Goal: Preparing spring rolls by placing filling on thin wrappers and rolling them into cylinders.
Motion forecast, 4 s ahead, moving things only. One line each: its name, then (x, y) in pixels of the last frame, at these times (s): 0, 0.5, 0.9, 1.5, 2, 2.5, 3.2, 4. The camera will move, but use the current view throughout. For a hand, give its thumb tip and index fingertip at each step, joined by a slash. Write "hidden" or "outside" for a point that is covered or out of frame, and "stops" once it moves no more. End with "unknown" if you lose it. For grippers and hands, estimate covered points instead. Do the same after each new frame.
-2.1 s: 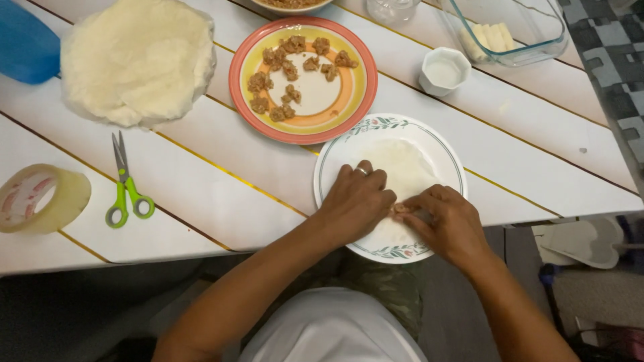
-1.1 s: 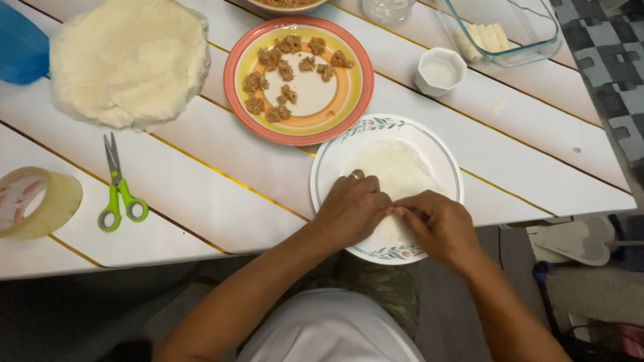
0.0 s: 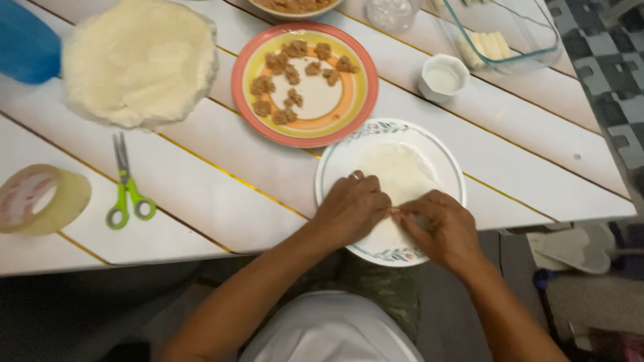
small clump of meat filling: (294, 99) (294, 99) (292, 98) (305, 103) (305, 95) (310, 93) (315, 103) (319, 110)
left hand: (386, 214)/(385, 207) (365, 235)/(363, 222) (358, 230)/(353, 216) (358, 225)/(354, 209) (356, 222)/(354, 206) (356, 222)/(354, 206) (332, 196)/(334, 190) (345, 188)/(349, 168)
right hand: (403, 218)/(401, 210) (361, 146)/(365, 139) (300, 103)/(299, 109) (308, 107)/(311, 105) (307, 90)/(307, 91) (307, 85)/(312, 85) (315, 89)/(317, 84) (418, 196)/(410, 185)

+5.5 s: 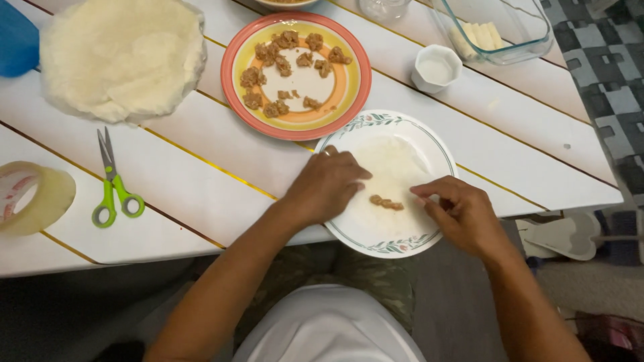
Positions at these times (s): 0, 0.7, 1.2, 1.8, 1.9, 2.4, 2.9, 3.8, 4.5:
left hand: (360, 188)/(368, 178) (374, 205)/(374, 199) (372, 208)/(372, 200) (379, 211)/(385, 199) (383, 208)/(386, 205) (367, 223)/(370, 193) (355, 225)/(354, 207) (333, 201)/(330, 190) (330, 195)/(330, 183)
right hand: (422, 202)/(412, 190) (394, 213)/(389, 195) (389, 214)/(389, 196) (407, 217)/(403, 202) (403, 216)/(396, 206) (406, 208)/(407, 189) (335, 116)/(336, 103) (287, 91)/(277, 80) (318, 89)/(321, 85)

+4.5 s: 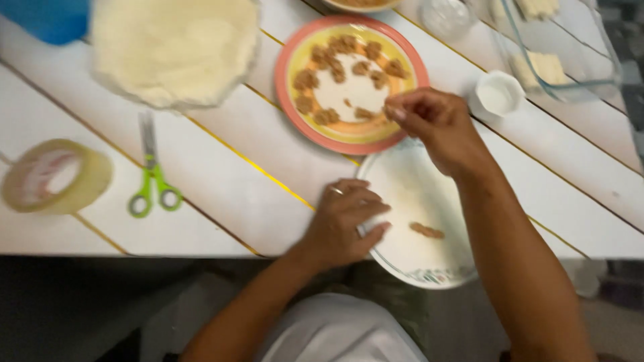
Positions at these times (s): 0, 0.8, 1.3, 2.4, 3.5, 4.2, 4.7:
strip of meat filling: (427, 230) (434, 234) (431, 234) (435, 237) (441, 239) (429, 236) (431, 239)
left hand: (386, 225)/(388, 212) (434, 240)/(442, 228) (430, 248)/(434, 233) (430, 244)/(434, 234) (436, 239)/(434, 237) (417, 230)/(421, 220) (424, 238)/(424, 233)
right hand: (389, 111)/(392, 108) (450, 241)/(440, 235) (453, 254)/(446, 240) (465, 254)/(458, 240) (454, 255)/(455, 240) (446, 252)/(442, 243) (438, 248)/(439, 241)

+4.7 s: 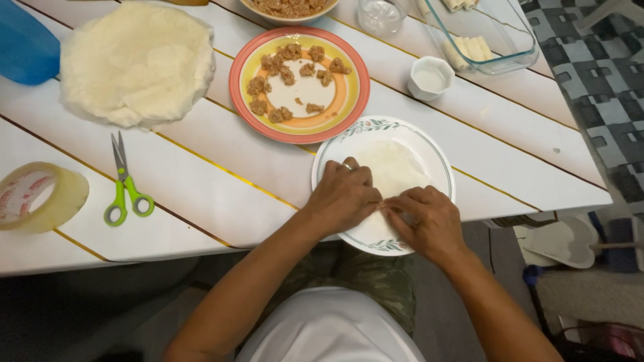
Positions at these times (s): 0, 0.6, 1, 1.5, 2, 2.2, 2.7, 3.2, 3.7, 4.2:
left hand: (375, 205)/(375, 201) (374, 204)/(374, 202) (345, 185)/(357, 175) (334, 180)/(347, 171) (353, 193)/(360, 185) (364, 202)/(366, 197) (372, 211)/(371, 201) (374, 212)/(371, 203) (375, 209)/(373, 200) (356, 219)/(362, 187)
right hand: (388, 211)/(388, 205) (385, 214)/(386, 203) (435, 207)/(428, 189) (467, 181)/(463, 166) (402, 217)/(398, 197) (394, 214)/(389, 195) (393, 216)/(390, 195) (392, 215)/(389, 202) (392, 210)/(388, 197) (402, 232)/(397, 212)

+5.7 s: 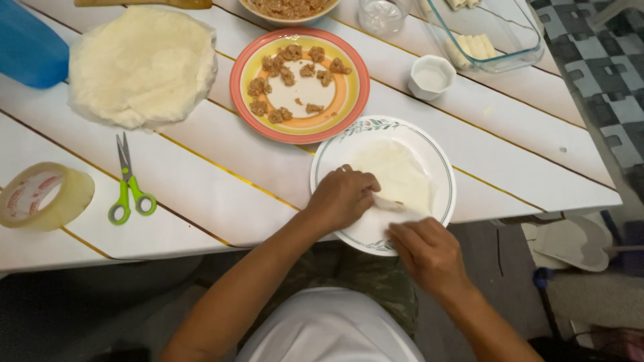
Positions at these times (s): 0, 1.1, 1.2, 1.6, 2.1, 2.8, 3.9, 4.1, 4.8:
left hand: (370, 198)/(374, 192) (371, 185)/(374, 183) (379, 203)/(378, 202) (382, 204)/(375, 204) (376, 207)/(375, 201) (369, 211)/(375, 193) (387, 208)/(383, 208) (389, 209)/(383, 209) (390, 209)/(392, 208)
right hand: (389, 231)/(388, 229) (395, 211)/(388, 202) (396, 211)/(386, 201) (396, 210)/(387, 203) (396, 211)/(389, 205) (388, 213)/(384, 198) (417, 222)/(415, 203) (418, 217)/(414, 213) (418, 170)/(420, 167)

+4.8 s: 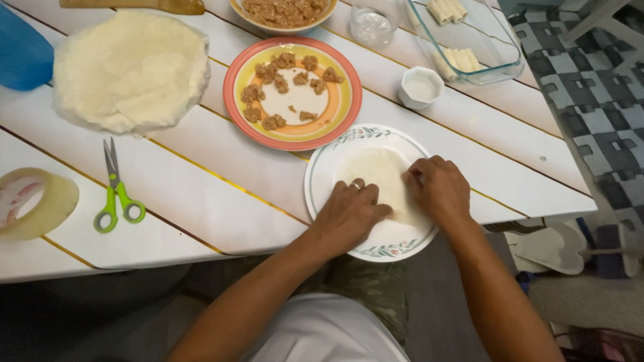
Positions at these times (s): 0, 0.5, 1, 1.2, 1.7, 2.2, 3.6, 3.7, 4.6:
left hand: (384, 215)/(386, 214) (383, 215)/(384, 215) (382, 215)/(383, 215) (382, 215)/(383, 216) (379, 215)/(384, 215) (374, 214)/(381, 192) (373, 213)/(370, 213) stops
right hand: (410, 177)/(412, 174) (414, 206)/(418, 176) (409, 220)/(412, 174) (406, 220)/(412, 175) (394, 215)/(419, 176) (388, 223)/(397, 195) (390, 200)/(387, 179) (391, 199)/(388, 175) (383, 226)/(380, 208)

